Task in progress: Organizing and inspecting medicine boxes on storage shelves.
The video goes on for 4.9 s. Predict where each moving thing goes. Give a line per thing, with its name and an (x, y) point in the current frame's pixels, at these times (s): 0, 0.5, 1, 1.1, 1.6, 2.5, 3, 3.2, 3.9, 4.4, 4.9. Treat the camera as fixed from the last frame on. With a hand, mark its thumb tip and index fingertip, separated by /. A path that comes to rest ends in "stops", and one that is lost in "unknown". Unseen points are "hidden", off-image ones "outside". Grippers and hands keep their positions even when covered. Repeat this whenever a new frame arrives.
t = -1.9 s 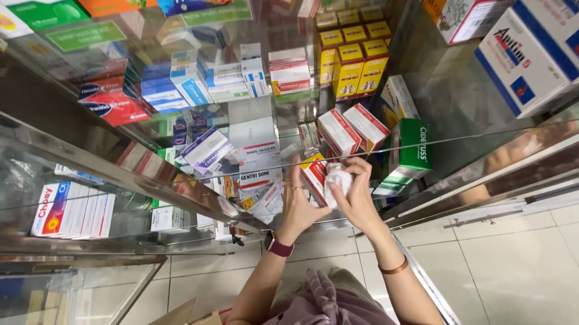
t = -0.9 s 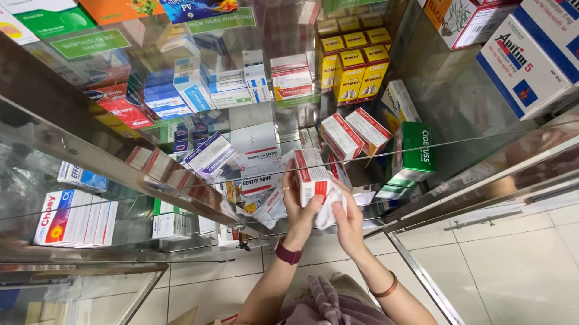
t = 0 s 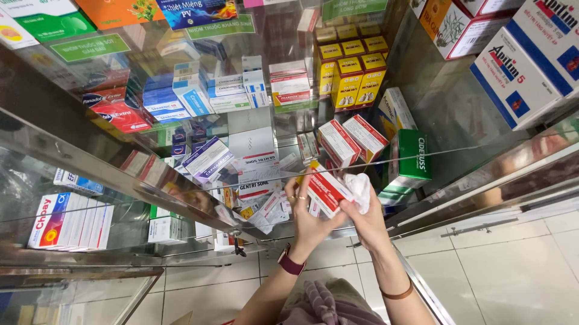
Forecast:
red and white Pharmox box: (327, 190) (337, 193) (336, 192) (338, 191) (298, 80) (299, 71) (299, 77) stops
red and white Pharmox box: (338, 144) (338, 144) (338, 144) (338, 144) (338, 144) (338, 144) (338, 144) (343, 143) (339, 178) (344, 176) (345, 184)
crumpled white wiping cloth: (358, 190) (356, 198) (356, 197) (360, 196) (367, 192) (369, 193) (368, 191) (366, 191) (375, 178) (372, 180) (390, 180)
left hand: (346, 211)/(308, 170) (343, 215)/(327, 167) (351, 214)/(339, 170) (352, 211)/(338, 171) (326, 84)/(288, 67) (317, 82)/(299, 61) (365, 147)/(344, 97) (361, 158)/(343, 120) (347, 200)/(327, 150) (360, 204)/(333, 149) (350, 202)/(332, 166)
right hand: (342, 206)/(350, 178) (346, 210)/(346, 188) (344, 212)/(344, 190) (348, 211)/(346, 190) (357, 193)/(353, 186) (358, 193)/(355, 186) (358, 191)/(354, 183) (357, 191)/(354, 184) (374, 176)/(364, 166) (352, 196)/(358, 171) (377, 178)/(377, 166)

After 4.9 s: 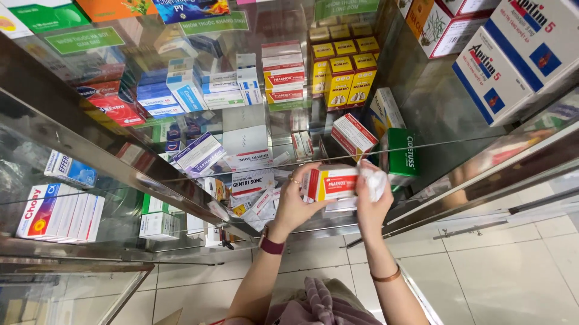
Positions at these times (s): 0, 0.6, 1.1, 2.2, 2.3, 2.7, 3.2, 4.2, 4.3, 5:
red and white Pharmox box: (332, 184) (335, 203) (323, 193) (306, 158) (305, 152) (292, 120) (283, 52) (282, 57) (282, 55) (280, 62)
red and white Pharmox box: (354, 136) (354, 136) (354, 136) (354, 136) (354, 136) (354, 136) (354, 136) (354, 136) (354, 136) (364, 143)
crumpled white wiping cloth: (374, 181) (359, 183) (373, 189) (353, 193) (353, 192) (348, 192) stops
left hand: (333, 201)/(317, 164) (328, 221)/(321, 177) (309, 185)/(306, 174) (335, 163)/(313, 142) (328, 161)/(309, 139) (311, 130)/(278, 107) (311, 59)/(267, 42) (308, 70)/(267, 43) (309, 71)/(268, 45) (355, 152)/(369, 115)
right hand: (360, 179)/(362, 167) (361, 176)/(348, 173) (355, 192)/(354, 179) (341, 191)/(344, 185) (341, 192)/(343, 184) (340, 192)/(342, 182) (340, 197)/(341, 185) (341, 195)/(342, 182) (340, 195)/(341, 182) (336, 192)/(341, 184)

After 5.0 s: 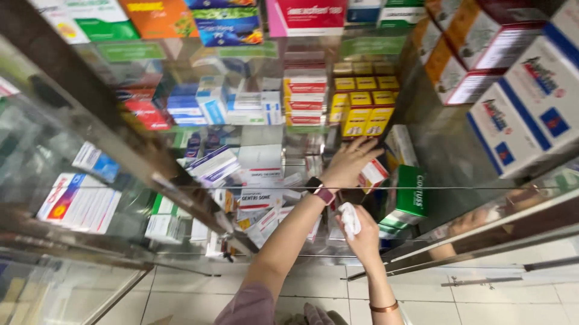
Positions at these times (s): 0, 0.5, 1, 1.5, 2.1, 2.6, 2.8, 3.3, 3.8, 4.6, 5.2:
red and white Pharmox box: (371, 173) (320, 174) (302, 210) (287, 221) (283, 215) (301, 219) (315, 228) (312, 212) (322, 202) (304, 143) (305, 123)
crumpled white wiping cloth: (349, 219) (345, 213) (314, 206) (307, 216) (323, 209) (321, 229) (336, 210) (339, 213) (350, 205) (354, 206) (346, 205)
left hand: (361, 181)/(378, 147) (319, 192)/(307, 166) (301, 210)/(295, 199) (298, 231)/(277, 208) (284, 218)/(253, 204) (287, 203)/(302, 198) (294, 203)/(306, 190) (286, 198)/(293, 186) (337, 225)/(310, 173) (327, 151)/(288, 126) (327, 130)/(283, 109)
right hand: (337, 218)/(343, 211) (337, 215)/(341, 203) (306, 209)/(301, 195) (309, 209)/(308, 199) (318, 205)/(318, 195) (310, 222)/(300, 212) (325, 203)/(315, 192) (323, 234)/(330, 199) (351, 203)/(343, 196) (349, 198)/(345, 198) (336, 201)/(335, 200)

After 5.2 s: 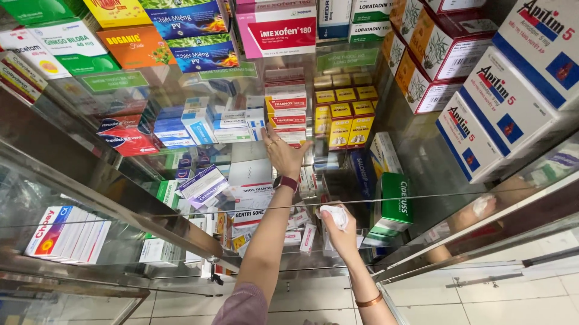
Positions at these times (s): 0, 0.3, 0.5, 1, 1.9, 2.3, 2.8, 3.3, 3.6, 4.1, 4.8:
red and white Pharmox box: (289, 136) (290, 138) (294, 164) (297, 185) (297, 185) (297, 185) (297, 185) (300, 182) (288, 141) (287, 119) (275, 133)
purple and white Cephalexin box: (204, 187) (204, 187) (204, 187) (202, 182) (286, 139) (289, 136) (282, 147) stops
left hand: (311, 142)/(266, 125) (309, 144)/(269, 127) (313, 170)/(274, 146) (248, 161)/(214, 155) (305, 140)/(268, 131) (306, 132)/(264, 122) (301, 133)/(252, 122) (311, 201)/(288, 166) (308, 149)/(269, 131) (313, 123)/(262, 111) (372, 213)/(383, 157)

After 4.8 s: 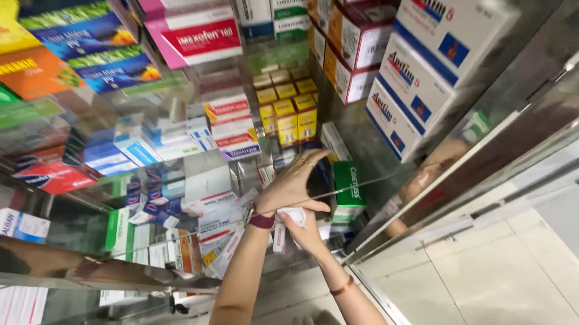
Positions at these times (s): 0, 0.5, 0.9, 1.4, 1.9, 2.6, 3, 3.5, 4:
crumpled white wiping cloth: (292, 217) (276, 230) (263, 242) (229, 223) (183, 230) stops
white and orange Futizon carton: (184, 253) (184, 253) (184, 253) (184, 253) (184, 253) outside outside outside outside
left hand: (328, 206)/(328, 151) (335, 226)/(329, 173) (326, 284)/(308, 230) outside (180, 312)/(175, 309) outside outside outside outside
right hand: (284, 217)/(286, 206) (280, 233)/(281, 220) (261, 242)/(263, 229) (236, 224)/(237, 202) outside outside (223, 317)/(227, 317) (233, 321)/(244, 315) outside

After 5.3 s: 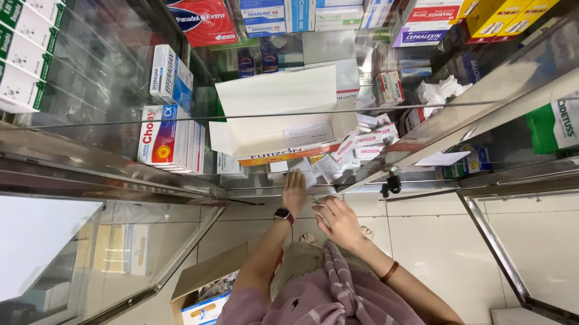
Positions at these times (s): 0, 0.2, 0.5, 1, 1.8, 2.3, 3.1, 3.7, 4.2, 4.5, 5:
white and orange Futizon carton: (283, 126) (283, 126) (283, 126) (283, 126) (286, 119) (282, 119) (279, 134) (278, 136) (278, 136) (278, 136) (286, 142)
yellow and silver sachet: (301, 172) (294, 196) (282, 183) (301, 130) (314, 130) (321, 130) (309, 145) stops
yellow and silver sachet: (317, 160) (317, 160) (317, 160) (317, 160) (317, 160) (317, 160) (311, 171) (306, 180) (331, 193) (311, 174) (315, 180)
yellow and silver sachet: hidden hidden hidden hidden hidden hidden hidden (285, 195) (282, 178) (301, 146) (317, 148)
left hand: (311, 193)/(302, 172) (303, 200)/(304, 192) (276, 193)/(266, 189) (287, 133)/(291, 116) (300, 132)/(298, 134) (302, 135)/(298, 137) (323, 180)/(297, 152) (302, 197)/(291, 187) (268, 188)/(272, 171) (289, 139)/(294, 129) (308, 152)/(318, 142)
right hand: (318, 216)/(315, 208) (320, 208)/(319, 200) (321, 202)/(321, 195) (320, 157)/(321, 141) (308, 196)/(310, 187) (306, 182)/(320, 157) (315, 173)/(313, 171) (316, 185)/(316, 180) (334, 194)/(330, 191) (316, 189)/(308, 176) (317, 191)/(309, 180)

